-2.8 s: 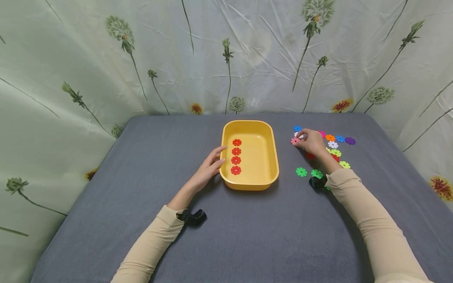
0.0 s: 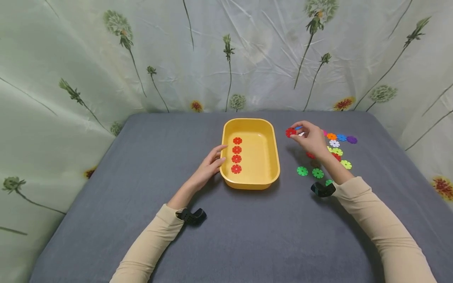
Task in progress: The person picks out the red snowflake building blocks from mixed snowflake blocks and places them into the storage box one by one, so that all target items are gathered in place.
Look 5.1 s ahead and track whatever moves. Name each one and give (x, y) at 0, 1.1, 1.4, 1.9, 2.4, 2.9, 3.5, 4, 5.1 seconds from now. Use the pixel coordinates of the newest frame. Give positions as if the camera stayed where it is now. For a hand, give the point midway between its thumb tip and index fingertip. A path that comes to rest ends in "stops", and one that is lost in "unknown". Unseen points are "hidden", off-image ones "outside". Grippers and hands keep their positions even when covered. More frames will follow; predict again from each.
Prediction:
red snowflake block: (291, 132) (276, 138) (273, 139) (270, 143) (270, 146) (268, 146) (263, 147) (262, 149) (253, 155)
right hand: (291, 132) (275, 138) (272, 138) (270, 143) (269, 145) (268, 145) (263, 147) (261, 148) (252, 156)

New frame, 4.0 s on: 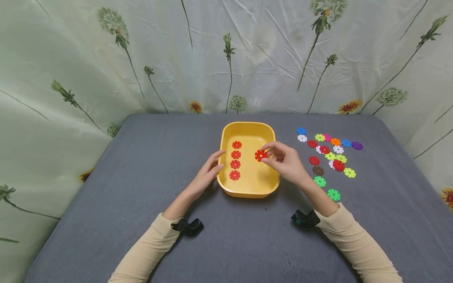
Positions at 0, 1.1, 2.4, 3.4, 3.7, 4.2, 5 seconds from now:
red snowflake block: (261, 156) (252, 162) (239, 177) (235, 184) stops
right hand: (261, 155) (251, 163) (237, 176) (232, 181) stops

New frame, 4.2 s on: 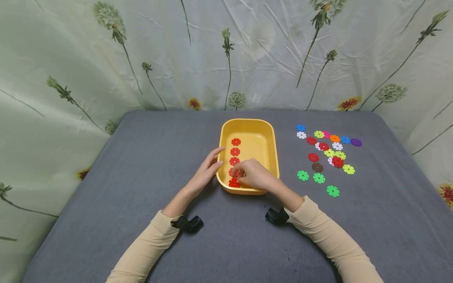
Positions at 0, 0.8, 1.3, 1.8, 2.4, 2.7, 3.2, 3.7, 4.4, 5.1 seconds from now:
right hand: (233, 180) (233, 180) (233, 180) (232, 180) (233, 177) (236, 174) (242, 165) (252, 157) (262, 148) (272, 142)

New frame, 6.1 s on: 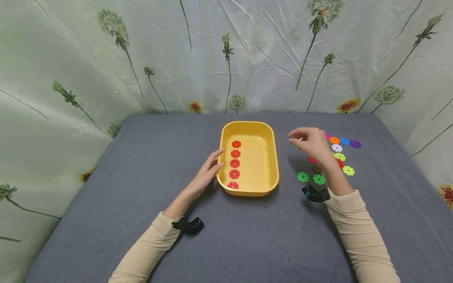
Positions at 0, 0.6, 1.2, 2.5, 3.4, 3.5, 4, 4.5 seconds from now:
right hand: (289, 139) (299, 136) (307, 136) (311, 142) stops

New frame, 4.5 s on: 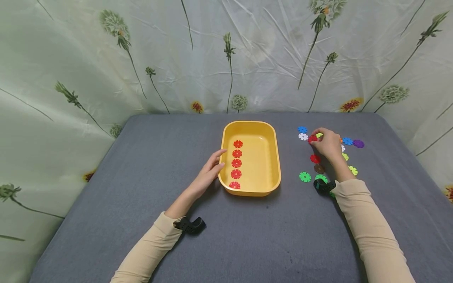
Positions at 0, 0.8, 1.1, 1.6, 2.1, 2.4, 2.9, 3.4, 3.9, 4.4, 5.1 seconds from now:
red snowflake block: (313, 139) (311, 137) (310, 137) (307, 135) (304, 132) (301, 130) (296, 127) (290, 127) (286, 128) (280, 127) (271, 128)
right hand: (312, 138) (310, 137) (309, 136) (307, 135) (304, 131) (301, 128) (295, 126) (289, 124) (285, 126) (278, 125) (270, 126)

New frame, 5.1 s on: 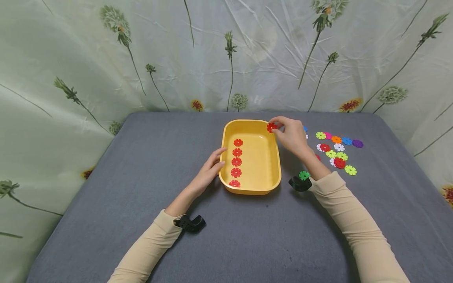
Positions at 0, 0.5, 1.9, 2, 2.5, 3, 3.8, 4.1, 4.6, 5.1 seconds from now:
red snowflake block: (272, 127) (264, 132) (255, 140) (254, 141) stops
right hand: (271, 125) (263, 129) (252, 139) (252, 139) (253, 137) (253, 141) (256, 145) (256, 145) (256, 138) (265, 134)

